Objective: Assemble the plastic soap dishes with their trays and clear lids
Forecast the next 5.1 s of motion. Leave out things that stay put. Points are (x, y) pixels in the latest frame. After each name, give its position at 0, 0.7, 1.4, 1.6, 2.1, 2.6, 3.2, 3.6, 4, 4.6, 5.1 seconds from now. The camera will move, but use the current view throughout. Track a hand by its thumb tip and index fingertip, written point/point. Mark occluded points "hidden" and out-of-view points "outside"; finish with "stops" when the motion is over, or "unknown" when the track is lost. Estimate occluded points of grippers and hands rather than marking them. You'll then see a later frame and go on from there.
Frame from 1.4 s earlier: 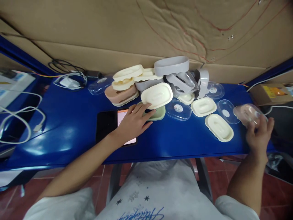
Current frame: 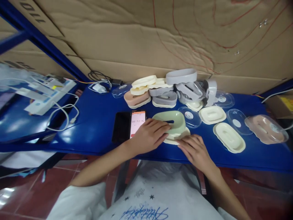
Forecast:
green soap dish: (170, 123) (174, 131) (176, 133) (174, 128) (173, 127) (168, 129) (170, 127) (168, 126) (169, 127) (180, 131) (253, 100)
cream tray: (179, 137) (177, 144) (176, 143) (175, 138) (173, 128) (168, 129) hidden hidden hidden hidden hidden
clear lid with sticker: (190, 117) (190, 117) (190, 117) (190, 117) (190, 117) (188, 118) (171, 126) (169, 125) (170, 126) (181, 130) (253, 99)
left hand: (168, 134)/(171, 128) (170, 141)/(176, 137) (165, 144)/(169, 138) (162, 135)/(165, 133) (164, 135)/(164, 134) (160, 136)/(166, 128) (163, 137)/(170, 121) (162, 137)/(168, 121) (161, 136)/(168, 122) (163, 141)/(172, 122) (163, 135)/(171, 122)
right hand: (181, 146)/(176, 142) (182, 144)/(179, 136) (183, 144)/(183, 139) (180, 143)/(178, 136) (180, 142)/(177, 134) (188, 128)/(190, 116) (175, 140)/(172, 128) (174, 139)/(171, 127) (174, 140)/(175, 125) (185, 143)/(189, 130) (249, 104)/(266, 97)

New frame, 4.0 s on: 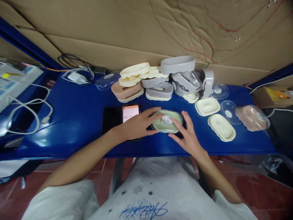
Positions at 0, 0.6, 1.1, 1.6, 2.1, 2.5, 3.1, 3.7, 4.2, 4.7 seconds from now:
green soap dish: (167, 122) (178, 125) (244, 92) (239, 93) stops
clear lid with sticker: (167, 120) (178, 124) (244, 90) (240, 92) stops
cream tray: (207, 106) (207, 106) (207, 106) (207, 106) (178, 116) (174, 119) (181, 132) (175, 128) (169, 123) (169, 123)
grey soap dish: (159, 91) (159, 91) (159, 91) (159, 91) (159, 91) (163, 91) (181, 111) (176, 126) (169, 122) (169, 122)
left hand: (157, 131)/(164, 116) (160, 136)/(170, 116) (160, 130)/(168, 116) (158, 127)/(164, 118) (153, 109)/(158, 98) (160, 95)/(161, 94) (176, 121)/(182, 119) (164, 133)/(168, 132) (157, 131)/(161, 129) (160, 133)/(163, 129)
right hand: (171, 134)/(173, 119) (182, 137)/(188, 124) (240, 95)/(255, 88) (219, 110)/(218, 108) (172, 128)/(166, 124) (177, 121)/(171, 117) (188, 127)/(186, 119) (184, 141)/(180, 133) (178, 136)/(172, 128) (215, 113)/(222, 105)

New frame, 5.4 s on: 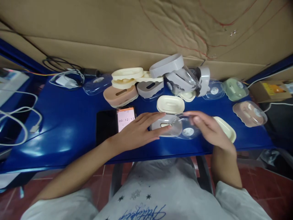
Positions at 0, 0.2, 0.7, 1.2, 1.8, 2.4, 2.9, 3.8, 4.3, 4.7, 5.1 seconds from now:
grey soap dish: (166, 125) (166, 126) (165, 124) (167, 125) (168, 125) (166, 125) (193, 120) (226, 107) stops
clear lid with sticker: (184, 126) (169, 126) (165, 123) (168, 123) (168, 124) (166, 124) (193, 119) (227, 105) stops
cream tray: (170, 105) (170, 105) (170, 105) (170, 105) (170, 105) (170, 105) (170, 105) (170, 105) (170, 105) (166, 114) (162, 124)
grey soap dish: (204, 81) (204, 81) (204, 81) (204, 81) (204, 81) (204, 81) (204, 81) (204, 81) (203, 84) (210, 81) (165, 113)
left hand: (158, 134)/(170, 127) (159, 138)/(169, 124) (158, 134)/(164, 115) (159, 135)/(163, 114) (159, 137)/(165, 116) (159, 136)/(164, 117) (159, 142)/(167, 117) (158, 139)/(164, 128) (158, 137)/(166, 124) (160, 131)/(166, 122) (158, 131)/(161, 128)
right hand: (194, 119)/(185, 115) (172, 116)/(166, 113) (170, 136)/(167, 115) (172, 137)/(171, 125) (174, 137)/(175, 126) (174, 138)/(172, 127) (195, 135)/(205, 122) (219, 114)/(229, 103) (205, 90)/(205, 87) (208, 102)/(209, 95) (173, 124)/(166, 121)

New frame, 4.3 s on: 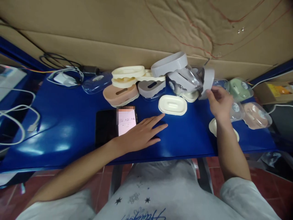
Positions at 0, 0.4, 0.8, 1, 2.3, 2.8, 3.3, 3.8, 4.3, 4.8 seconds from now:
cream tray: (173, 105) (168, 114) (164, 126) (165, 125) (165, 117) (167, 122) (166, 122) hidden hidden hidden
grey soap dish: (207, 83) (216, 81) (167, 114) (165, 115) (165, 116) (168, 122) (166, 123) (167, 122) (166, 120) (163, 122)
clear lid with sticker: (188, 78) (188, 78) (188, 78) (188, 78) (185, 83) (183, 92) (165, 106) (171, 118) (167, 119) (164, 121)
left hand: (159, 138)/(167, 125) (161, 132)/(167, 123) (159, 133)/(163, 130) (157, 130)/(164, 125) (157, 129)/(160, 126) (159, 133)/(161, 129) (157, 123)/(160, 109) (162, 133)/(166, 114) (158, 131)/(162, 118) (157, 135)/(157, 122)
right hand: (208, 90)/(208, 87) (212, 103)/(214, 96) (174, 125)/(167, 121) (171, 127)/(164, 124) (179, 93)/(181, 91) (197, 86)/(194, 90) (181, 100)/(176, 100) (188, 110)/(184, 104) (173, 133)/(170, 119) (172, 134)/(167, 124)

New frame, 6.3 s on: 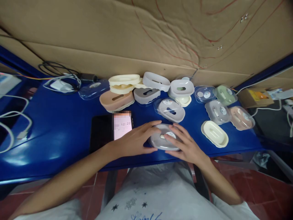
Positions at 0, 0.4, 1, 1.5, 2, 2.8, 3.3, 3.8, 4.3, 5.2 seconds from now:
grey soap dish: (165, 137) (234, 102) (238, 104) stops
clear lid with sticker: (166, 136) (235, 101) (239, 103) stops
grey soap dish: (171, 111) (171, 111) (171, 111) (168, 117) (178, 113) (184, 124) (174, 128) (170, 122) (175, 124) (176, 121)
clear lid with sticker: (166, 106) (166, 106) (166, 106) (160, 114) (154, 112) (158, 113) stops
cream tray: (183, 100) (183, 100) (183, 100) (183, 100) (183, 100) (184, 107) (184, 108) (181, 134) (176, 125) (176, 122)
left hand: (156, 148)/(163, 132) (157, 143)/(164, 132) (157, 140)/(160, 136) (154, 132)/(159, 121) (150, 126)/(153, 115) (170, 138)/(178, 128) (162, 137)/(166, 132) (161, 134)/(163, 130) (164, 134)/(170, 130) (161, 137)/(169, 128)
right hand: (168, 151)/(165, 136) (223, 109)/(241, 97) (202, 109)/(203, 99) (165, 128)/(161, 113) (180, 121)/(176, 112) (183, 109)/(179, 109) (179, 117)/(176, 111) (183, 141)/(179, 140) (180, 139)/(177, 130) (181, 133)/(181, 127)

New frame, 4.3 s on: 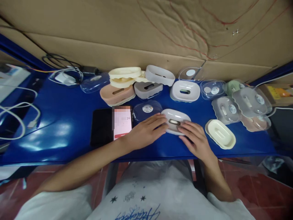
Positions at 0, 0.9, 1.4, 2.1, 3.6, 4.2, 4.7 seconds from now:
grey soap dish: (175, 122) (178, 119) (173, 122) (164, 123) (195, 112) (209, 112) (209, 112)
clear lid with sticker: (147, 111) (147, 111) (148, 110) (163, 121) (196, 111) (210, 110) (210, 110)
light grey soap dish: (185, 91) (185, 91) (185, 91) (185, 91) (185, 91) (183, 90) (160, 116)
left hand: (163, 131)/(169, 128) (161, 134)/(170, 126) (151, 121)/(155, 109) (160, 133)/(161, 125) (157, 135)/(164, 131) (155, 132)/(161, 128) (157, 131)/(162, 126)
right hand: (181, 137)/(177, 128) (183, 131)/(182, 124) (180, 134)/(176, 127) (174, 134)/(174, 122) (192, 123)/(203, 109) (183, 98)/(179, 94) (172, 131)/(160, 128)

